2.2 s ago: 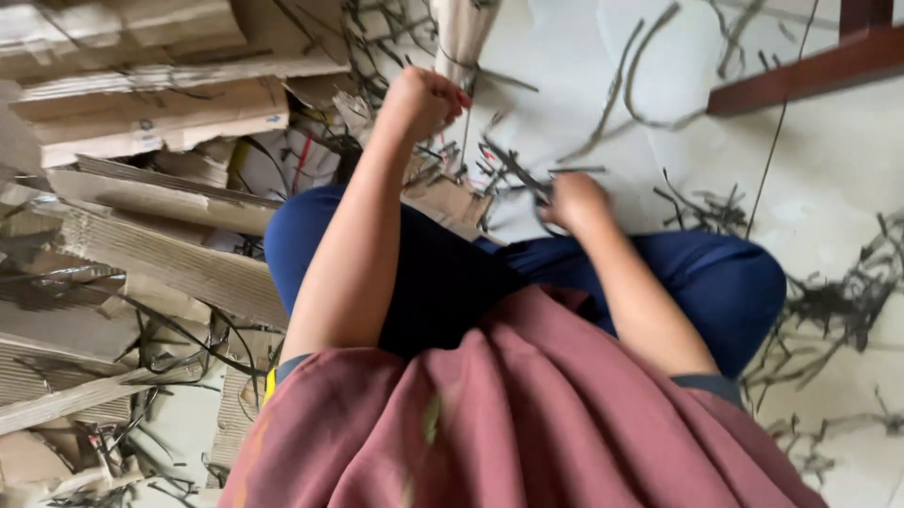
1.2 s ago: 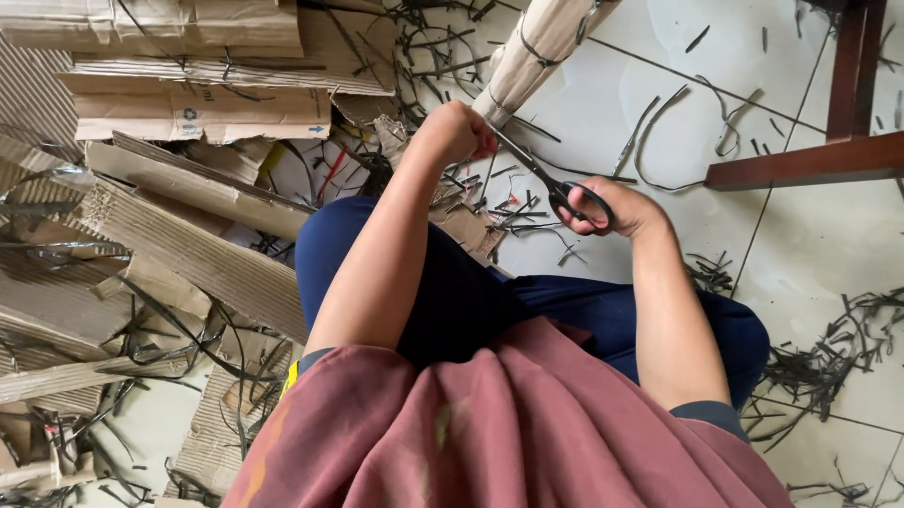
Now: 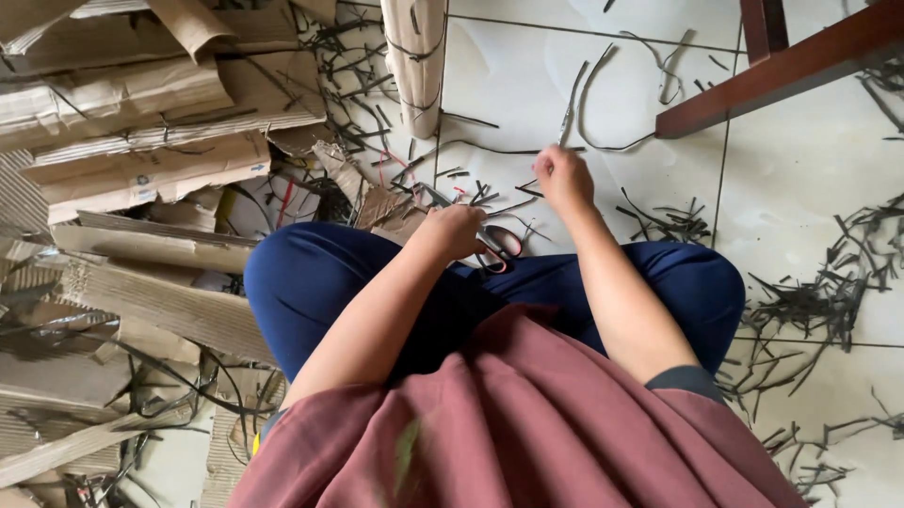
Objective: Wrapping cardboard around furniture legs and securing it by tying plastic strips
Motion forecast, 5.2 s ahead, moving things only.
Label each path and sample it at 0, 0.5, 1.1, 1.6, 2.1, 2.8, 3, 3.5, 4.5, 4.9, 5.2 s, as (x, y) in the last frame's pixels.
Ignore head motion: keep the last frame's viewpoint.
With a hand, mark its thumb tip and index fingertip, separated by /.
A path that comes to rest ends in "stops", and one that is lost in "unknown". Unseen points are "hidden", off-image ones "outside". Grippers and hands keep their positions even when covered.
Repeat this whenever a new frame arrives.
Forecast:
black-handled scissors: (490, 240) (490, 240) (490, 240) (490, 240) (469, 226) (473, 220) (472, 217) (486, 247) stops
corrugated cardboard piece: hidden hidden hidden hidden outside outside outside (370, 312) (730, 149) (806, 90) (812, 101)
thin black plastic strip: (508, 150) (495, 163) (525, 130) (514, 221) (557, 243) stops
left hand: (486, 250)/(485, 220) (493, 180)/(487, 162) (504, 186)/(504, 201) (431, 177)/(424, 168) (270, 45)/(240, 40) outside (95, 58)/(62, 47) (348, 182)/(347, 200) (507, 204)/(524, 165) (482, 273)/(480, 234) (479, 145)/(500, 130)
right hand: (535, 164)/(540, 165) (512, 167)/(508, 167) (500, 161)/(487, 166) (550, 204)/(551, 203) (494, 245)/(501, 242) (494, 239)/(503, 239) (494, 239)/(504, 239) (447, 268)/(456, 151) (650, 188)/(686, 163) (719, 126)/(782, 140) (699, 141)/(748, 120)

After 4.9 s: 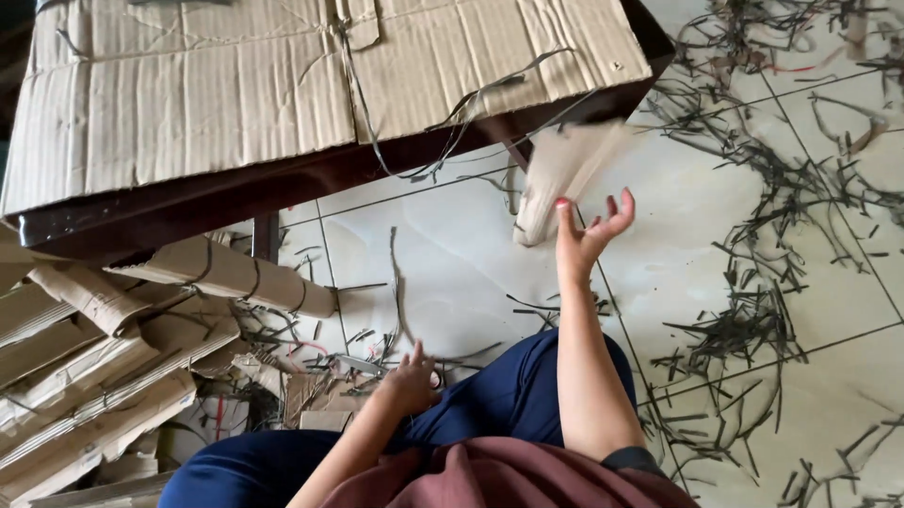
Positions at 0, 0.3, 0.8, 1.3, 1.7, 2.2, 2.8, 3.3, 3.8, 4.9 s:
corrugated cardboard piece: (562, 176) (572, 183) (536, 240) (418, 320) (414, 317) (399, 349) (374, 323) stops
wavy black plastic strip: (397, 282) (397, 282) (397, 282) (397, 282) (397, 282) (397, 282) (397, 282) (397, 282) (375, 351) (529, 258)
left hand: (442, 395)/(433, 354) (325, 332)/(331, 316) (410, 355)/(424, 341) (436, 328)/(419, 294) (438, 357)/(428, 308) (445, 406)/(427, 395) (378, 359)/(377, 358) (341, 361)/(346, 348) (366, 350)/(373, 330) (358, 332)/(369, 329)
right hand: (560, 199)/(619, 188) (553, 216)/(582, 184) (499, 231)/(538, 218) (402, 297)/(466, 251) (416, 304)/(464, 252) (397, 339)/(466, 268) (452, 357)/(458, 354) (385, 344)/(387, 338) (387, 364)/(392, 359) (568, 288)/(563, 280)

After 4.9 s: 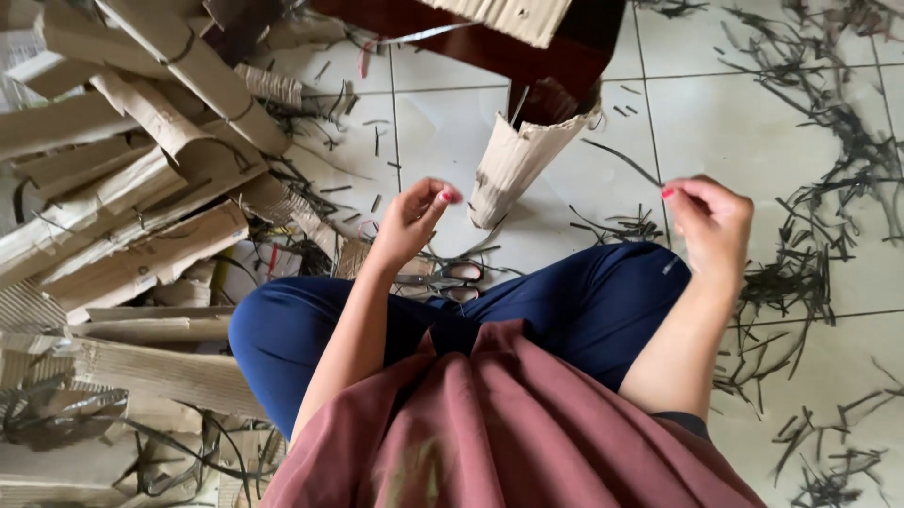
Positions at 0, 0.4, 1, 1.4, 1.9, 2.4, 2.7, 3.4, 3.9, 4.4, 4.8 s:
wavy black plastic strip: (629, 162) (605, 92) (498, 101) (486, 119) (545, 151) (561, 139) (568, 130) (573, 124) (562, 124) (531, 138) (540, 142)
left hand: (448, 197)/(457, 198) (487, 92)/(493, 58) (476, 108)/(484, 105) (457, 130)/(464, 127) (519, 183)/(514, 176) (535, 160)/(541, 158) (529, 146)/(537, 151) (534, 139)/(535, 139) (528, 136)/(528, 136) (516, 159)/(516, 156) (515, 152)/(506, 144)
right hand: (668, 195)/(666, 187) (604, 100)/(596, 97) (563, 106)/(571, 118) (559, 123)/(558, 122) (544, 151)/(547, 142) (537, 154)/(536, 160) (537, 146)/(542, 155) (542, 135)/(543, 150) (537, 140)/(530, 147) (526, 153)/(526, 158) (527, 155)/(533, 158)

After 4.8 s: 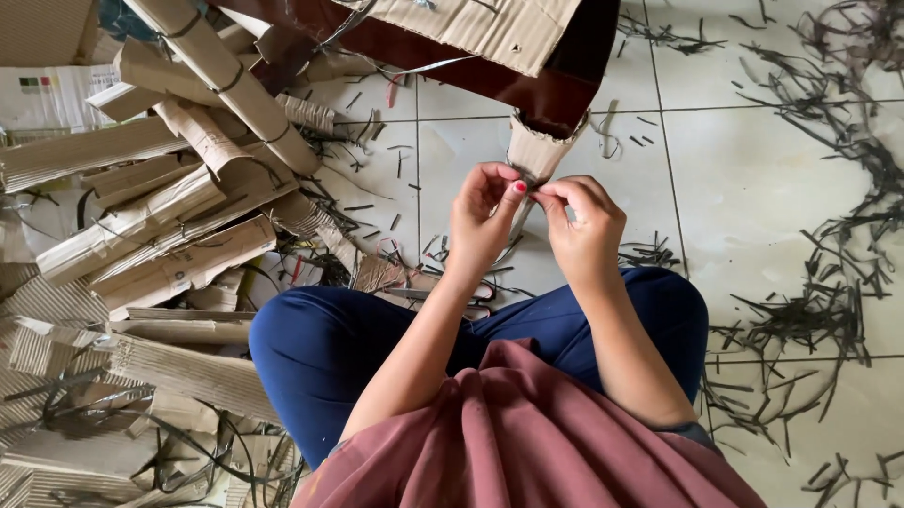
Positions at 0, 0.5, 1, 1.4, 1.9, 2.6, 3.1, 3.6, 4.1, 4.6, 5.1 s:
wavy black plastic strip: (528, 183) (532, 174) (531, 171) (545, 180) (553, 171) (559, 172) (553, 170) (538, 174) (530, 173) (530, 178) (543, 153)
left hand: (526, 183)/(517, 174) (512, 189)/(506, 179) (519, 176)/(518, 176) (541, 190)/(542, 198) (536, 178)/(550, 175) (534, 177)/(542, 164) (538, 178)/(531, 167) (543, 191)/(512, 168) (530, 192)/(517, 182) (522, 193)/(520, 188) (472, 239)/(470, 223)
right hand: (535, 187)/(542, 190) (557, 173)/(561, 178) (554, 172)/(560, 175) (556, 167)/(559, 168) (551, 178)/(549, 190) (553, 172)/(570, 174) (555, 170)/(549, 177) (548, 186)/(547, 189) (536, 183)/(544, 189) (556, 162)/(561, 176) (515, 269)/(524, 268)

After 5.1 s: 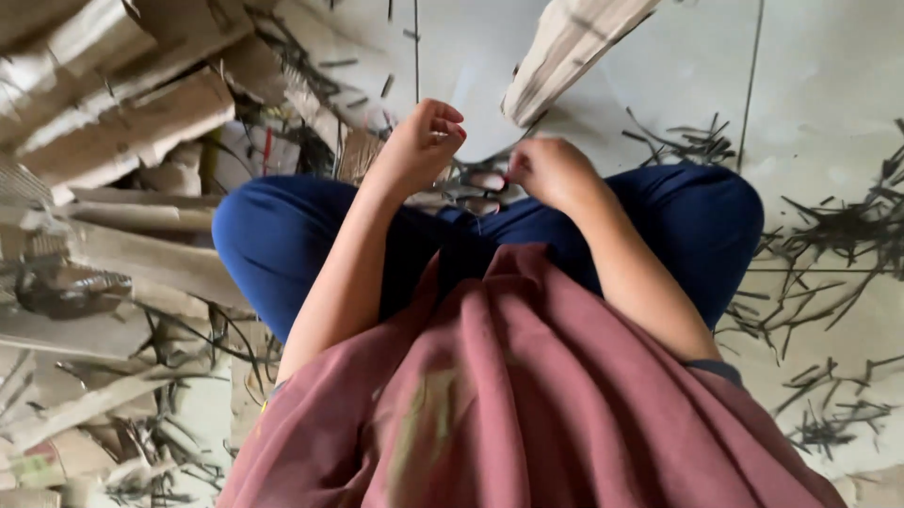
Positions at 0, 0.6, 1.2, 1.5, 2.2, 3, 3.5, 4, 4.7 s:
black-handled scissors: (459, 189) (438, 178) (612, 184) (634, 155) (657, 137) (704, 160) (685, 159) (651, 160) (602, 156)
wavy black plastic strip: (583, 21) (583, 21) (553, 53) (556, 48) (555, 37) (573, 29) (571, 33) (570, 37) (570, 45)
thin black plastic strip: (497, 152) (502, 146) (561, 209) (571, 189) (618, 146) (613, 186) (603, 185) (581, 139) hidden
left hand: (460, 140)/(458, 118) (439, 125)/(443, 102) (560, 84)/(557, 71) (540, 72)/(542, 68) (529, 68)/(537, 61) (591, 60)/(621, 3) (583, 48)/(589, 27) (547, 59)/(549, 59) (541, 103)/(543, 90)
right hand: (508, 177)/(517, 175) (518, 202)/(515, 177) (651, 254)/(600, 223) (643, 228)/(610, 209) (634, 202)/(624, 208) (671, 223)/(632, 218) (654, 224)/(621, 209) (643, 231)/(598, 217) (598, 215)/(604, 218)

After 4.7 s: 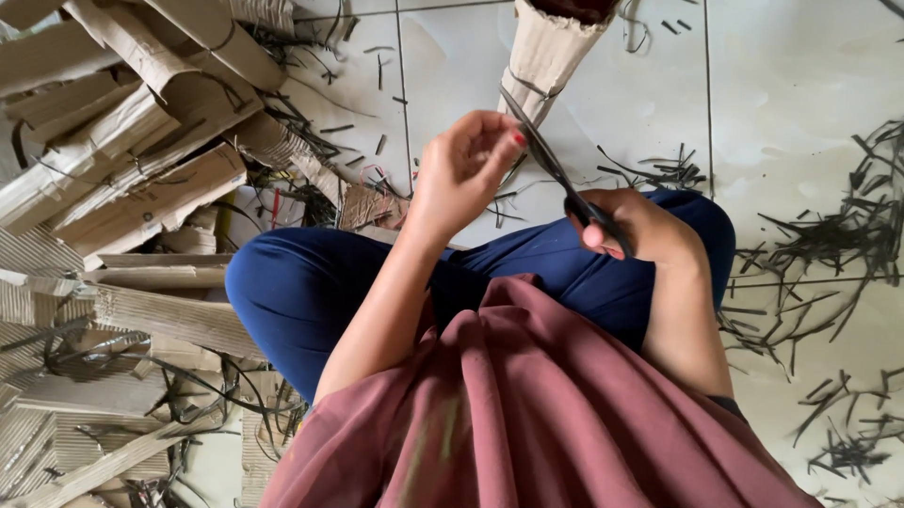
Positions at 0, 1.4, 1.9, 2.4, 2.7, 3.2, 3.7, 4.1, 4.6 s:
black-handled scissors: (571, 193) (463, 217) stops
thin black plastic strip: hidden (490, 171) (541, 172) (645, 124) (549, 64) (473, 104) (538, 129) (530, 128) (519, 136)
left hand: (518, 140)/(520, 127) (466, 162)/(448, 139) (464, 163)/(445, 145) (432, 132)/(416, 101) (469, 105)/(431, 31) (458, 125)/(462, 130) (526, 144)/(533, 138) (518, 132)/(524, 128) (507, 149)/(503, 94)
right hand: (584, 240)/(592, 242) (520, 184)/(518, 180) (618, 183)/(620, 176) (665, 56)/(663, 54) (571, 61)/(566, 61) (550, 101)/(552, 100) (537, 142)/(540, 141) (527, 140)/(526, 141) (525, 130)/(527, 130)

